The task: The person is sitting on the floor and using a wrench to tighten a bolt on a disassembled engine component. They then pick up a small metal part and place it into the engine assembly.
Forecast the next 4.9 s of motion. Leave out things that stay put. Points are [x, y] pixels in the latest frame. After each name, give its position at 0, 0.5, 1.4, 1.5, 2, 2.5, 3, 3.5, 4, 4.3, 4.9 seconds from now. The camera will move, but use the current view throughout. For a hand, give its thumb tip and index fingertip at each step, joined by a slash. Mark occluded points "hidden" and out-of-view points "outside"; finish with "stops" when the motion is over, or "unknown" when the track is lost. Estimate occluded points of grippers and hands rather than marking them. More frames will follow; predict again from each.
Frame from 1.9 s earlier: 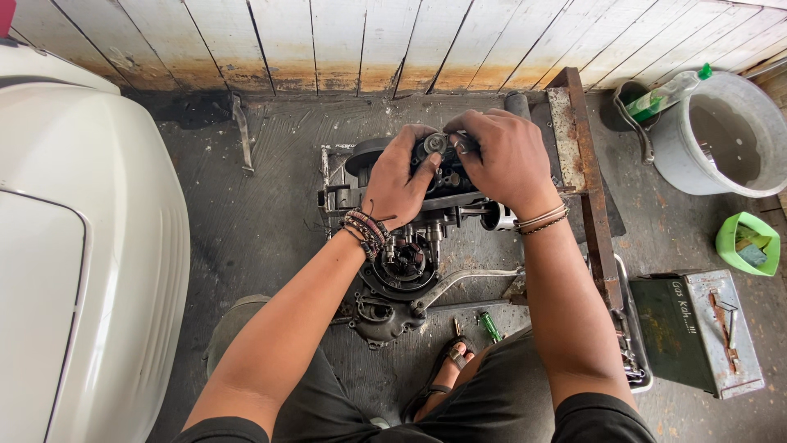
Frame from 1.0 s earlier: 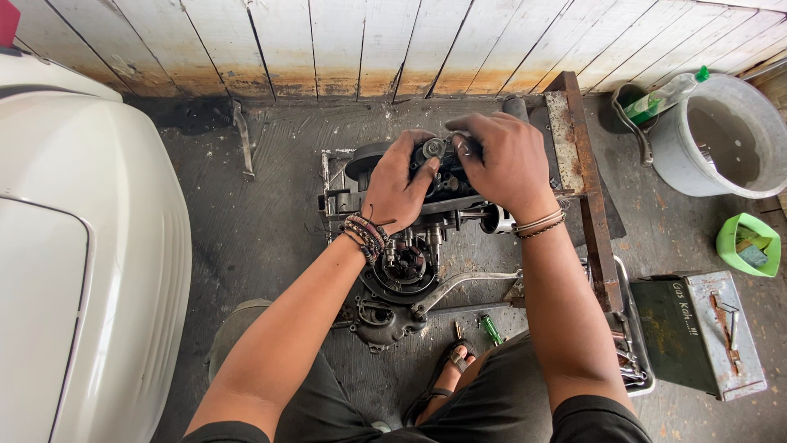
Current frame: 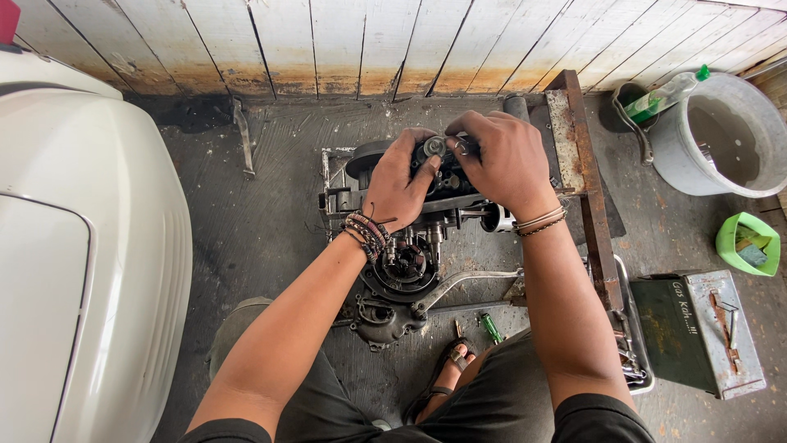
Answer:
small steel wrench: [464, 146] [465, 147] [463, 150] [463, 149] [471, 139] [465, 147] [464, 147] [464, 146] [465, 146] [466, 147] [483, 137]
right hand: [456, 146]/[454, 133] [454, 145]/[455, 131] [455, 142]/[447, 134] [455, 141]/[448, 131] [463, 131]/[461, 118] [456, 143]/[455, 129] [456, 142]/[452, 132] [456, 140]/[451, 134] [453, 140]/[453, 132] [454, 134]/[451, 131] [466, 122]/[471, 118]

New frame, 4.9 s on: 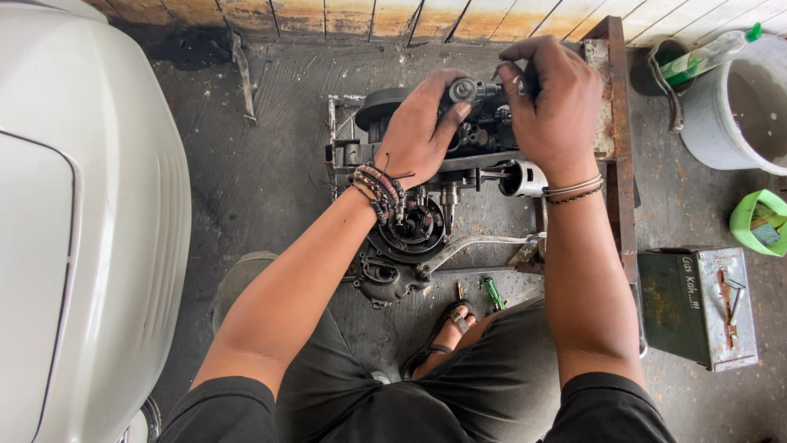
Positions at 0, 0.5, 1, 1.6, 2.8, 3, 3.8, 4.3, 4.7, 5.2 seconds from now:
grey metal engine part with orange cap: [465, 92] [463, 84] [431, 65] [444, 73] [437, 67] [436, 66] [450, 69] [453, 71] [465, 73] [466, 71]
small steel wrench: [521, 85] [536, 79] [525, 82] [518, 83] [532, 70] [540, 67] [521, 72] [522, 65] [543, 67] [629, 155]
long thin steel bolt: [497, 74] [506, 72] [504, 64] [495, 72] [504, 63] [511, 58] hidden hidden hidden [585, 124]
left hand: [465, 103]/[466, 84] [465, 95]/[468, 72] [422, 70]/[426, 53] [436, 78]/[443, 65] [422, 70]/[433, 57] [420, 68]/[430, 55] [433, 70]/[443, 54] [441, 74]/[449, 48] [457, 77]/[458, 58] [439, 74]/[453, 53]
right hand: [504, 65]/[510, 61] [520, 55]/[526, 58] [510, 61]/[513, 57] [506, 72]/[503, 63] [515, 57]/[517, 63] [523, 53]/[522, 59] [511, 72]/[511, 69] [513, 61]/[525, 67] [532, 55]/[535, 58] [619, 128]/[598, 128]

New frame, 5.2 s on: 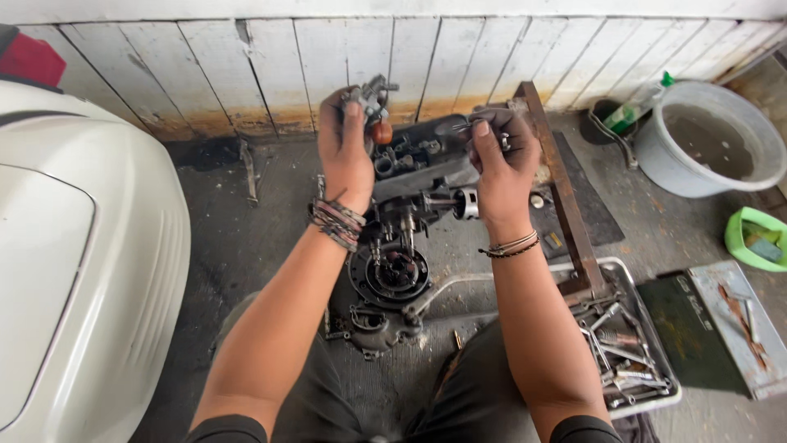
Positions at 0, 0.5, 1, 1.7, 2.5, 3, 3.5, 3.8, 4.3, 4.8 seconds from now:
grey metal engine part with orange cap: [371, 103] [411, 163] [406, 193] [402, 204] [393, 196] [396, 199] stops
small steel wrench: [504, 141] [480, 204] [476, 211] [488, 192] stops
long thin steel bolt: [465, 126] [451, 165] [457, 180] [434, 180] [433, 184] [435, 187] stops
left hand: [349, 106]/[361, 94] [392, 158]/[395, 150] [408, 185]/[402, 157] [426, 181]/[427, 179] [423, 181]/[426, 177] [427, 186]/[429, 181] stops
right hand: [487, 123]/[476, 127] [474, 167]/[467, 160] [470, 190]/[468, 178] [451, 192]/[454, 186] [453, 187]/[445, 184] [455, 185]/[452, 198] [456, 182]/[452, 200] [452, 186]/[451, 205] [455, 188]/[453, 204] [451, 192]/[452, 195]

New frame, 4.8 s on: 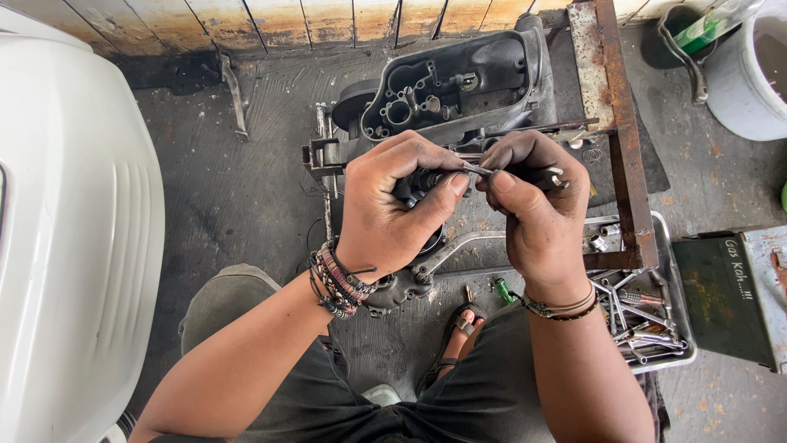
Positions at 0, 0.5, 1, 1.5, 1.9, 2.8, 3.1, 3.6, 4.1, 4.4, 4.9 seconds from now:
grey metal engine part with orange cap: [419, 185] [421, 186] [414, 183] [441, 209] [503, 264] [455, 313] [459, 305] [462, 297] [455, 296] [451, 296] [483, 301]
small steel wrench: [552, 178] [541, 195] [533, 183] [551, 192] [580, 245] [504, 292] [496, 289] [491, 289] [487, 286] [484, 285] [492, 292]
long thin steel bolt: [477, 170] [478, 178] [467, 169] [476, 188] [532, 250] hidden hidden hidden hidden hidden hidden
left hand: [465, 172]/[467, 164] [467, 175]/[472, 167] [457, 167]/[459, 159] [443, 152]/[461, 175] [523, 221]/[521, 248] [460, 299]/[457, 295] [465, 301]/[462, 294] [466, 297]/[461, 287] [462, 294]/[456, 286] [455, 289]/[453, 285] [493, 296]/[483, 290]
right hand: [496, 174]/[494, 172] [480, 180]/[493, 170] [476, 165]/[472, 174] [490, 182]/[491, 191] [541, 234]/[557, 253] [505, 298]/[507, 299] [492, 300]/[500, 296] [492, 299]/[493, 295] [492, 297]/[489, 288] [492, 293]/[488, 284] [510, 296]/[510, 291]

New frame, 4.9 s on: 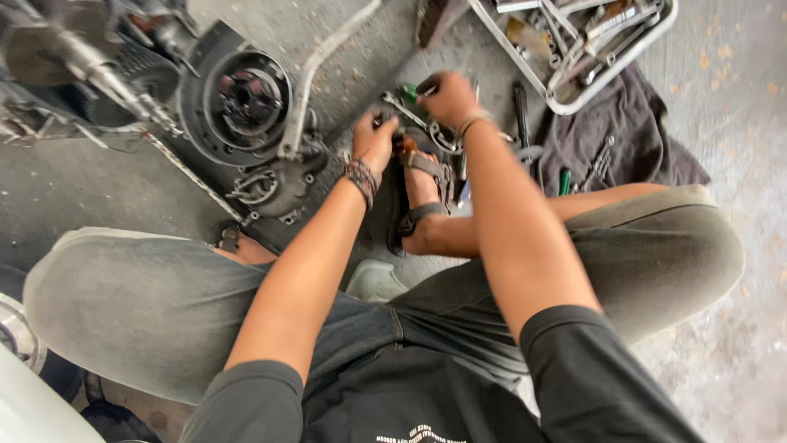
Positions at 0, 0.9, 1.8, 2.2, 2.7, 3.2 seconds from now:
grey metal engine part with orange cap: [393, 130] [455, 124] [470, 86] [471, 90] [481, 102] [480, 95]
left hand: [397, 117]/[389, 117] [457, 105]/[449, 106] [478, 84]/[467, 72] [481, 85]/[469, 73] [489, 99]/[479, 86] [488, 94]/[478, 81]
right hand: [423, 100]/[423, 94] [536, 106]/[550, 113] [500, 90]/[501, 90] [500, 89]/[501, 92] [516, 111]/[518, 112] [525, 99]/[526, 100]

